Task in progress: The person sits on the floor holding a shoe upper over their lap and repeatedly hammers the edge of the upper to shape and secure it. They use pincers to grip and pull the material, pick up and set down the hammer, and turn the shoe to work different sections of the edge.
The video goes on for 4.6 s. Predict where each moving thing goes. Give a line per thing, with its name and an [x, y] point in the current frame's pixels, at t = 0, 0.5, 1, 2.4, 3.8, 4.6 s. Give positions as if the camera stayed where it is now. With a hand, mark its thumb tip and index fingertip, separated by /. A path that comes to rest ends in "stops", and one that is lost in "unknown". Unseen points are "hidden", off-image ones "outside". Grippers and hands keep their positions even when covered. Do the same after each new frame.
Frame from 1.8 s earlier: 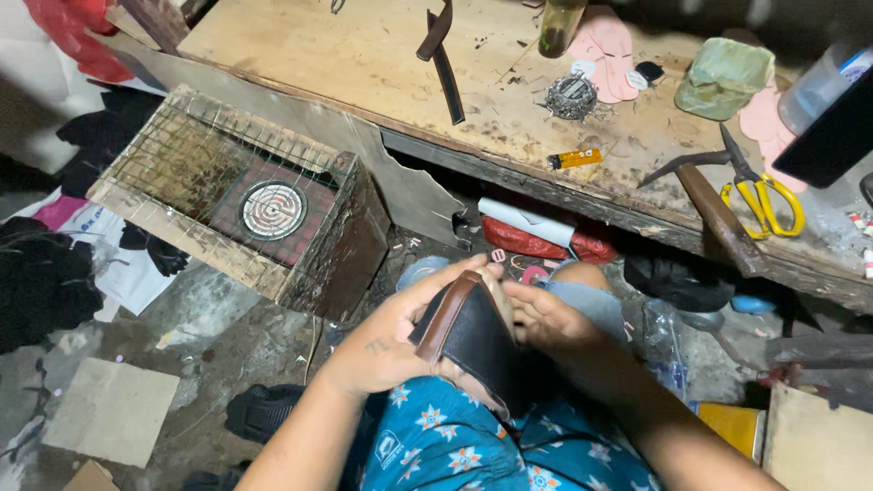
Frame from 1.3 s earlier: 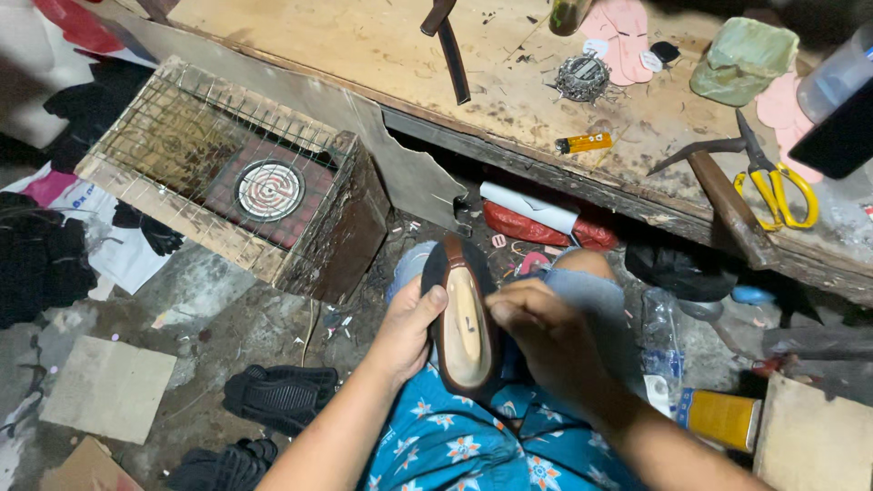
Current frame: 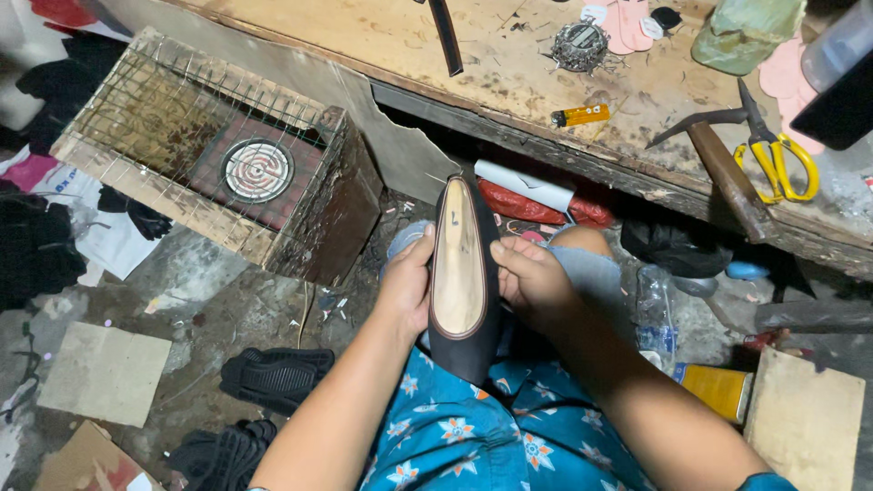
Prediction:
black shoe upper on wooden last: [461, 280] [516, 256] [509, 259] [517, 257] [509, 257] [506, 250]
metal pincers: hidden hidden hidden [548, 286] [596, 322] [500, 292]
left hand: [430, 226]/[461, 229] [507, 292]/[505, 228] [521, 254]/[521, 232] [513, 278]/[521, 237] [535, 247]/[562, 189] [457, 284]/[466, 246]
right hand: [492, 241]/[480, 246] [541, 267]/[527, 266] [577, 367]/[570, 328] [549, 310]/[561, 303] [573, 314]/[567, 291] [497, 316]/[488, 286]

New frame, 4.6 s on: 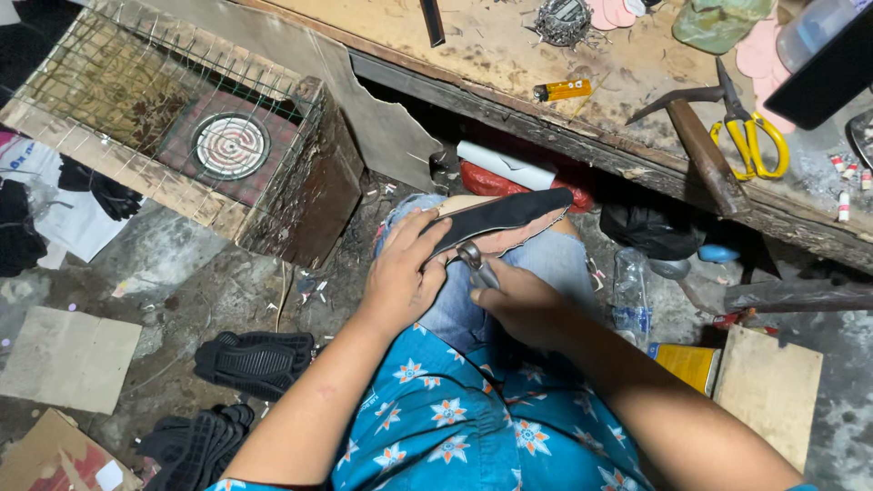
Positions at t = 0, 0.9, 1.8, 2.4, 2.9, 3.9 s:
black shoe upper on wooden last: [488, 226] [488, 225] [498, 235] [500, 238] [514, 231] [516, 232]
metal pincers: [482, 270] [470, 274] [496, 270] [532, 272] [537, 270] [542, 266]
left hand: [439, 261]/[448, 222] [441, 256]/[450, 217] [464, 254]/[471, 213] [479, 260]/[487, 214] [505, 243]/[506, 199] [516, 239]/[506, 205]
right hand: [478, 293]/[470, 264] [471, 296]/[482, 284] [511, 292]/[514, 290] [551, 300]/[555, 290] [539, 296]/[536, 274] [533, 284]/[544, 243]

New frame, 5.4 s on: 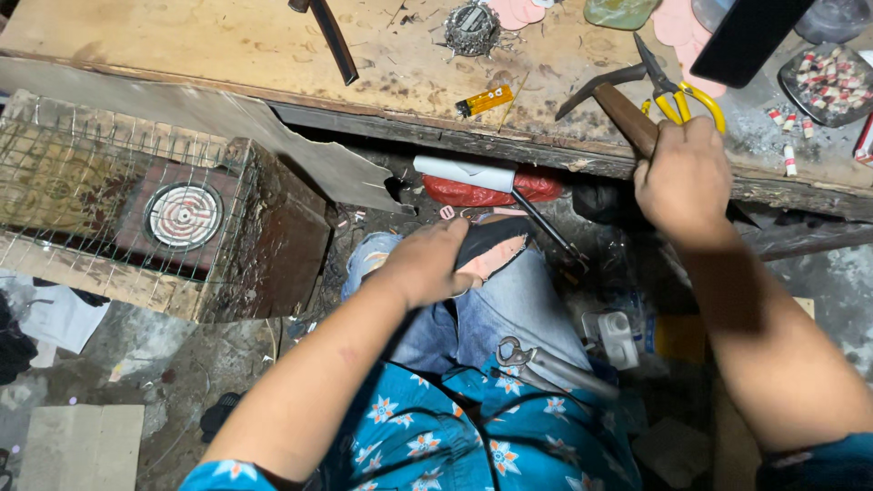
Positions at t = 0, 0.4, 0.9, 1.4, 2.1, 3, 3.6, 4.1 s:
black shoe upper on wooden last: [477, 248] [464, 265] [449, 271] [451, 269] [468, 271] [408, 274] [416, 289] [408, 270]
metal pincers: [548, 367] [548, 367] [548, 367] [548, 367] [548, 367] [543, 365] [415, 282] [413, 253]
wooden-handled cobbler's hammer: [630, 123] [598, 244] [537, 259] [488, 290] [570, 186] [612, 133] stops
left hand: [475, 288]/[464, 233] [477, 283]/[483, 259] [413, 292]/[427, 252] [396, 300]/[427, 264] [453, 303]/[451, 261] [363, 295]/[340, 268] [403, 277]/[405, 251] [411, 267]/[390, 253]
right hand: [637, 161]/[661, 130] [574, 274]/[586, 265] [528, 292]/[543, 271] [490, 315]/[497, 307] [570, 216]/[589, 188] [539, 387]/[539, 336] [427, 286]/[420, 262] [424, 257]/[415, 230]

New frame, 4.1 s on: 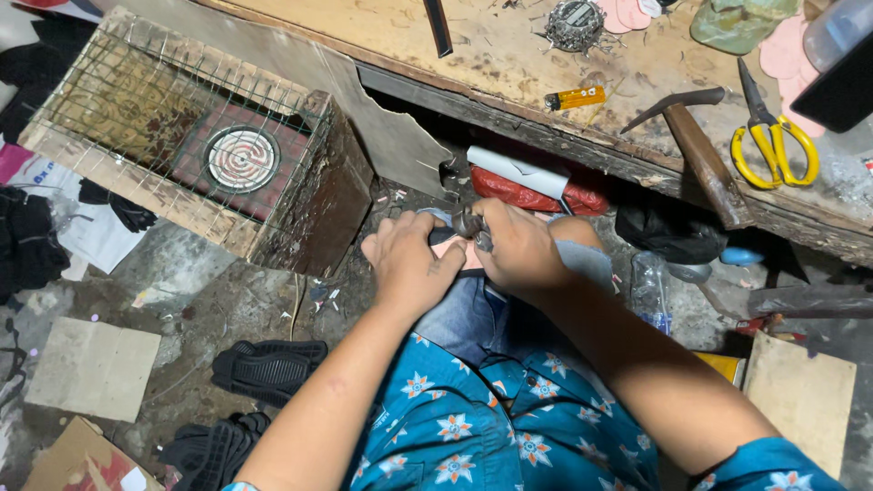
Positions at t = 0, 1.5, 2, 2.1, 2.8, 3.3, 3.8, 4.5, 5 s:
black shoe upper on wooden last: [456, 251] [486, 249] [486, 256] [479, 254] [481, 251] [480, 250] [482, 245] stops
metal pincers: [476, 232] [488, 283] [480, 298] [471, 292] [482, 283] [474, 284] [476, 275] [493, 272] [487, 265]
left hand: [460, 249]/[440, 231] [461, 290]/[467, 242] [458, 301]/[465, 255] [453, 293]/[459, 249] [451, 284]/[462, 249] [456, 270]/[466, 244] [461, 261]/[465, 236] [458, 265]/[473, 235] [465, 254]/[467, 228]
right hand: [475, 241]/[475, 212] [483, 307]/[481, 284] [474, 308]/[483, 287] [467, 299]/[475, 281] [496, 308]/[496, 298] [492, 313]/[493, 303] [496, 305]/[495, 297] [509, 286]/[506, 276] [501, 281]/[502, 277]

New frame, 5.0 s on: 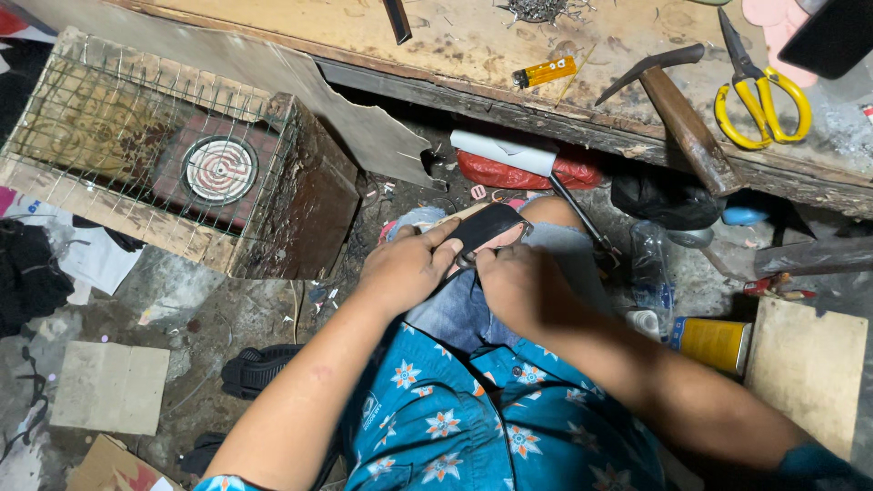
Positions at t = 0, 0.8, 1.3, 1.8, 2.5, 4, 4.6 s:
black shoe upper on wooden last: [469, 233] [477, 235] [453, 247] [455, 253] [458, 254] [451, 248] [451, 246]
metal pincers: [471, 259] [569, 342] [577, 367] stops
wooden-handled cobbler's hammer: [679, 117] [679, 117] [678, 111] [569, 252] [495, 259] [481, 241] [511, 238]
left hand: [451, 248]/[452, 219] [470, 243]/[462, 210] [435, 301]/[410, 238] [430, 276]/[436, 255] [434, 280]/[438, 263] [429, 278]/[424, 233] [426, 278]/[425, 237]
right hand: [491, 271]/[491, 266] [578, 366]/[558, 303] [676, 156]/[704, 114] [571, 289]/[577, 271] [504, 295]/[497, 262] [510, 283]/[505, 227] [530, 281]/[530, 223]

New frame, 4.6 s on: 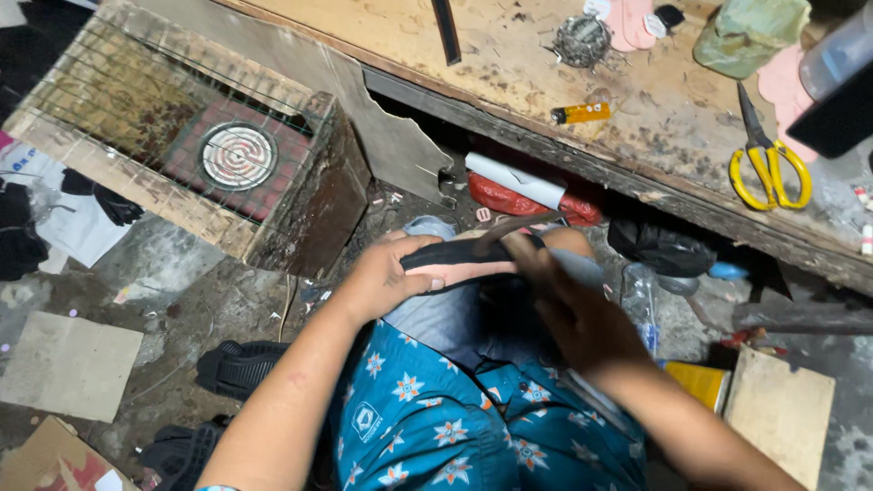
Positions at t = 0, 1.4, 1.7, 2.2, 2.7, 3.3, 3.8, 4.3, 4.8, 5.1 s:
black shoe upper on wooden last: [467, 261] [510, 269] [458, 294] [432, 260] [398, 209] [412, 259] [469, 300] [415, 306] [421, 308] [428, 310]
wooden-handled cobbler's hammer: [532, 259] [703, 175] [703, 175] [703, 175] [703, 175] [703, 175] [703, 175] [703, 175] [702, 167] [653, 179]
left hand: [438, 288]/[442, 248] [441, 297]/[479, 280] [436, 261]/[488, 273] [389, 217]/[456, 214] [349, 176]/[419, 164] [372, 240]/[440, 218] [461, 303]/[486, 267] [374, 208]/[417, 211] [382, 209]/[409, 221] [408, 208]/[431, 236]
right hand: [540, 304]/[546, 248] [579, 239]/[555, 252] [510, 313]/[489, 290] [529, 327]/[522, 314] [571, 363]/[571, 341] [589, 394]/[595, 346] [470, 297]/[484, 205] [431, 367]/[421, 287] [697, 213]/[733, 169] [652, 238]/[654, 210]

